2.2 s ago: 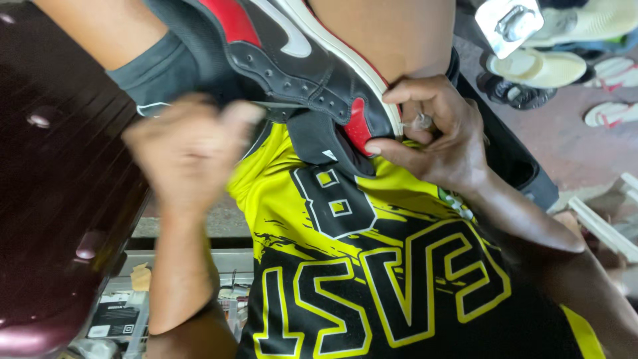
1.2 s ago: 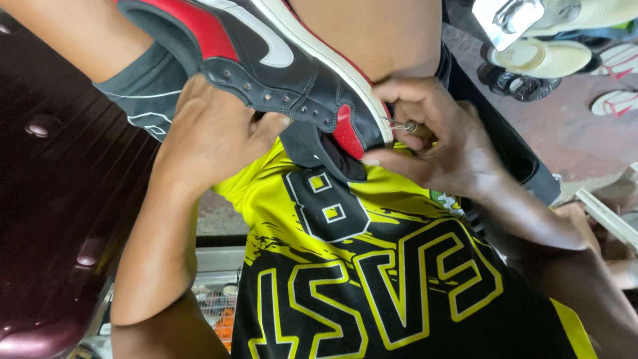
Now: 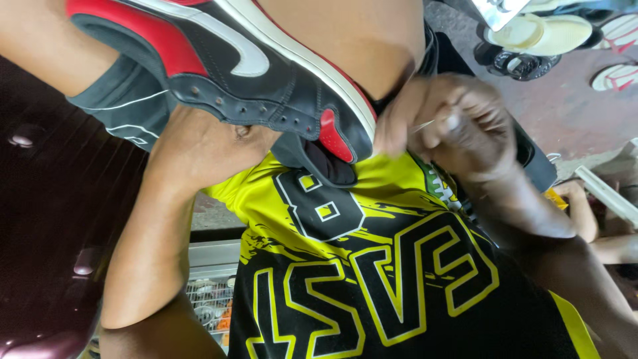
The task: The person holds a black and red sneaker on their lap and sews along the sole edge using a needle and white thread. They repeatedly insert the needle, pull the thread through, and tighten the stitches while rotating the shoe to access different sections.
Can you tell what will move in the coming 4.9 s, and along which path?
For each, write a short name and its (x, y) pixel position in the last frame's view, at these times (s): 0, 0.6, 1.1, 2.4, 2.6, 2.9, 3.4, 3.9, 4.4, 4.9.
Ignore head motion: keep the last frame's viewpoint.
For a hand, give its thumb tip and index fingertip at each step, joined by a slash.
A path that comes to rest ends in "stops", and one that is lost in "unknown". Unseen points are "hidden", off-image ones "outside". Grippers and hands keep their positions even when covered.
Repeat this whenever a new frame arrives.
black and red sneaker: (244, 80) (232, 60) (260, 82) (256, 85) (259, 84) (267, 81) (280, 79) (293, 73) (278, 81) (274, 80)
sewing awl needle: (431, 124) hidden hidden (405, 109) (404, 112) (402, 115) (399, 121) (406, 118) (399, 122) (396, 125)
white thread: (125, 103) (125, 103) (157, 108) (154, 101) (154, 101) (154, 101) (220, 131) (247, 140) (186, 135) hidden
left hand: (283, 126)/(278, 103) (298, 129)/(277, 124) (319, 162)/(282, 155) (336, 156)/(302, 152) (345, 149)/(326, 130) (338, 160)/(298, 155) (196, 146)/(154, 123) (222, 159)/(210, 161) (293, 114)/(287, 104) (314, 115)/(313, 93)
right hand: (440, 121)/(423, 136) (324, 101)/(366, 116) (500, 46)/(477, 63) (435, 160)/(395, 128) (411, 155)/(391, 135) (396, 129)/(412, 131) (408, 125)/(420, 123) (412, 121)/(410, 110) (407, 122)/(415, 121) (410, 131)/(412, 131)

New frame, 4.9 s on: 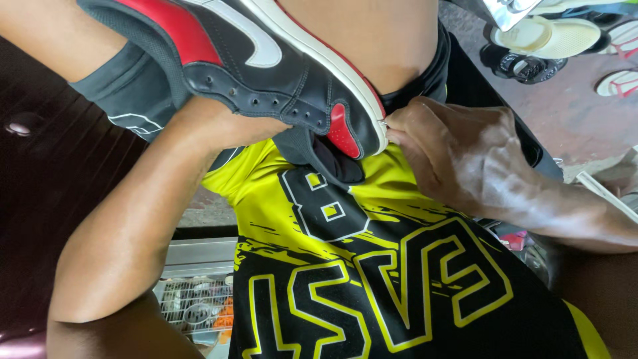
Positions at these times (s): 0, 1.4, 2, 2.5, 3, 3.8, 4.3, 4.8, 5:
black and red sneaker: (257, 72) (246, 72) (241, 60) (245, 65) (242, 66) (252, 70) (260, 74) (260, 70) (254, 69)
sewing awl needle: (389, 125) (464, 97) (428, 118) (425, 112) hidden hidden (404, 124) (398, 122) (398, 126)
white thread: hidden (408, 104) (208, 125) (218, 124) (223, 115) (414, 126) (136, 103) (132, 96) (115, 98)
left hand: (303, 111)/(303, 89) (313, 176)/(300, 180) (392, 120)/(406, 94) (407, 162)/(407, 47) (411, 161)/(388, 46) (248, 137)/(230, 131) (38, 92)/(40, 126) (273, 119)/(254, 119) (265, 125)/(250, 110)
right hand: (403, 131)/(406, 131) (456, 111)/(521, 106) (406, 153)/(414, 120) (406, 123)/(406, 110) (602, 21)/(610, 5) (415, 155)/(421, 103) (352, 153)/(371, 103) (350, 153)/(367, 101) (364, 166)/(381, 98)

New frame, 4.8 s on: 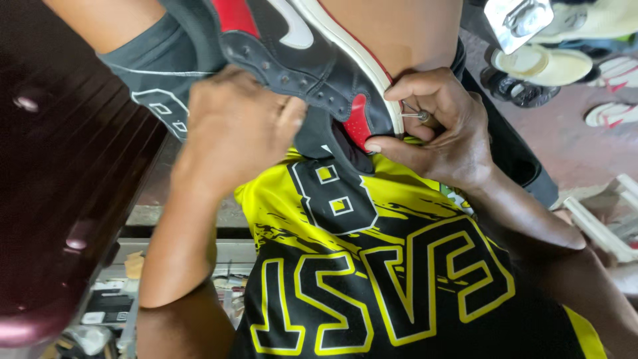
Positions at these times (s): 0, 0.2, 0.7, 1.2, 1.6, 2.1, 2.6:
black and red sneaker: (294, 58) (287, 57) (266, 72) (265, 75) (277, 74) (285, 57) (283, 68)
sewing awl needle: (422, 117) (420, 122) (423, 127) (462, 114) (464, 93) (467, 71) (469, 51)
white thread: (164, 73) (153, 70) (145, 74) (161, 65) (161, 65) (161, 65) (437, 85)
left hand: (300, 107)/(281, 106) (290, 113)/(276, 98) (281, 104)/(283, 72) (288, 119)/(291, 96) (300, 135)/(299, 109) (324, 109)/(311, 83) (323, 134)/(323, 97)
right hand: (371, 146)/(395, 94) (385, 158)/(406, 93) (394, 160)/(409, 121) (470, 107)/(458, 126) (375, 118)/(409, 137) (347, 69)/(385, 92) (468, 60)/(465, 74)

